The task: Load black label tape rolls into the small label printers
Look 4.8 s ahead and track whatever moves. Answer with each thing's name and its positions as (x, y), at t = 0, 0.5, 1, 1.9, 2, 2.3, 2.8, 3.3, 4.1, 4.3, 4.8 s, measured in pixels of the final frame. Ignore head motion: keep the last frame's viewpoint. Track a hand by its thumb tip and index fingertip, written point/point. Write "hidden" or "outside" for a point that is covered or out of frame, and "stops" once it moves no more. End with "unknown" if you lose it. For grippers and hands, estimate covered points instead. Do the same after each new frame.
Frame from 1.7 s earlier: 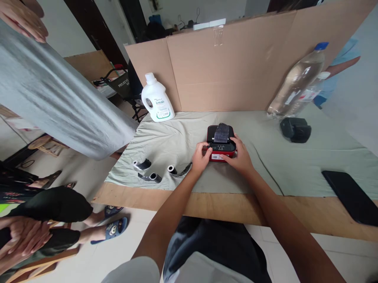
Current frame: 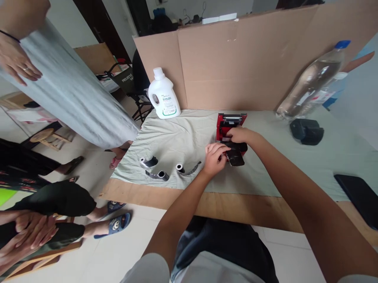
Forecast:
black label tape roll with thick white end: (235, 146) (227, 129) (186, 148) (170, 136) (168, 140) stops
black label tape roll: (181, 168) (181, 168) (181, 168) (181, 168) (181, 168) (181, 168) (181, 168) (184, 168) (206, 160) (225, 146) (232, 144)
left hand: (223, 154)/(230, 151) (219, 153)/(229, 148) (189, 153)/(190, 143) (165, 142)/(165, 137) (165, 143)/(165, 138) (168, 147)/(168, 142) (170, 143)/(166, 133) (185, 174)/(185, 168) (217, 165)/(209, 153) (229, 162)/(216, 146) (239, 154)/(231, 145)
right hand: (226, 142)/(227, 141) (225, 134)/(226, 132) (187, 152)/(191, 151) (209, 161)/(203, 161) (207, 163)/(201, 164) (204, 167)/(198, 166) (206, 165)/(200, 163) (208, 165)/(201, 163) (214, 162)/(211, 156) (230, 145)/(229, 141) (230, 140)/(229, 137)

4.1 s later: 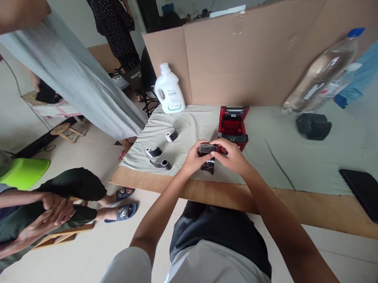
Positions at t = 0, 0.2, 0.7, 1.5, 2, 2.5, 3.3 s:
black label tape roll: (207, 149) (226, 137) (233, 137) (237, 143) hidden hidden hidden
left hand: (217, 154)/(209, 144) (228, 152)/(217, 138) (239, 145)/(232, 137) (238, 143)/(235, 140) (221, 136)/(219, 131) (219, 138)/(220, 130) (219, 140)/(220, 131)
right hand: (214, 151)/(211, 145) (231, 136)/(230, 132) (232, 133)/(231, 131) (245, 124)/(243, 123) (245, 131)/(242, 125) stops

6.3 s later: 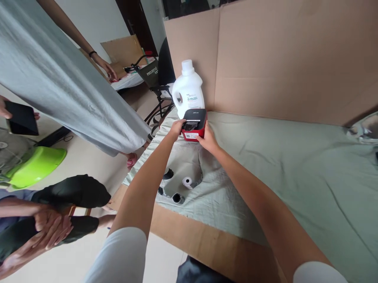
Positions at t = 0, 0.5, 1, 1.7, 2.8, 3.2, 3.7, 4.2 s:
small black label printer: outside outside outside (269, 163) (267, 172) stops
left hand: (185, 120)/(186, 123) (184, 141)/(186, 140) (237, 249)/(248, 231) (239, 252)/(246, 232) (260, 166)/(259, 160) (259, 167)/(259, 161) (259, 167)/(259, 161) (265, 161)/(264, 159)
right hand: (194, 136)/(204, 119) (295, 156)/(297, 146) outside (265, 176)/(295, 161) (293, 171)/(286, 159) (289, 171)/(282, 161) stops

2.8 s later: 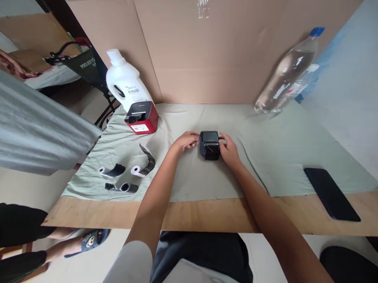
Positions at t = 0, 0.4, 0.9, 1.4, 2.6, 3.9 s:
left hand: (200, 141)/(200, 137) (200, 142)/(201, 138) (199, 142)/(202, 138) (202, 136)/(203, 135) (209, 141)/(210, 137) (134, 157)/(128, 156)

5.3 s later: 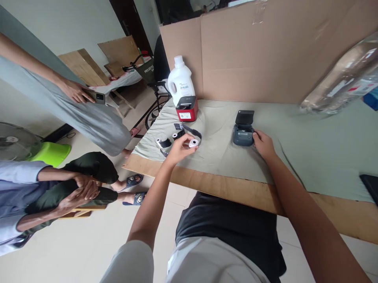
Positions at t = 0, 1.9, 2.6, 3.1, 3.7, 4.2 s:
black label tape roll with thick white end: (193, 142) (244, 126) (243, 127) (244, 127) (245, 143) (246, 143)
left hand: (198, 147)/(195, 143) (250, 143)/(245, 145) (249, 145)/(246, 148) (249, 145)/(244, 146) (247, 149)/(242, 148) (246, 148)/(243, 147)
right hand: (253, 132)/(251, 130) (245, 129)/(240, 127) (243, 130)/(240, 128) (252, 116)/(254, 109) (249, 129)/(244, 129) (244, 131)/(245, 125)

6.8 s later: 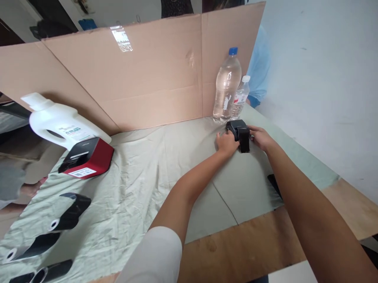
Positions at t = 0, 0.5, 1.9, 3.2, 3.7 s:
red and black label printer: (87, 159) (87, 159) (162, 163) (162, 167) (161, 167)
small black label printer: (238, 132) (231, 138) stops
left hand: (239, 140)/(232, 134) (187, 140)/(184, 130) (140, 179)/(142, 164) (139, 183)/(142, 168) (138, 184)/(139, 168)
right hand: (246, 132)/(243, 126) (214, 129)/(215, 121) (160, 186)/(172, 152) (160, 190)/(176, 155) (160, 190)/(175, 155)

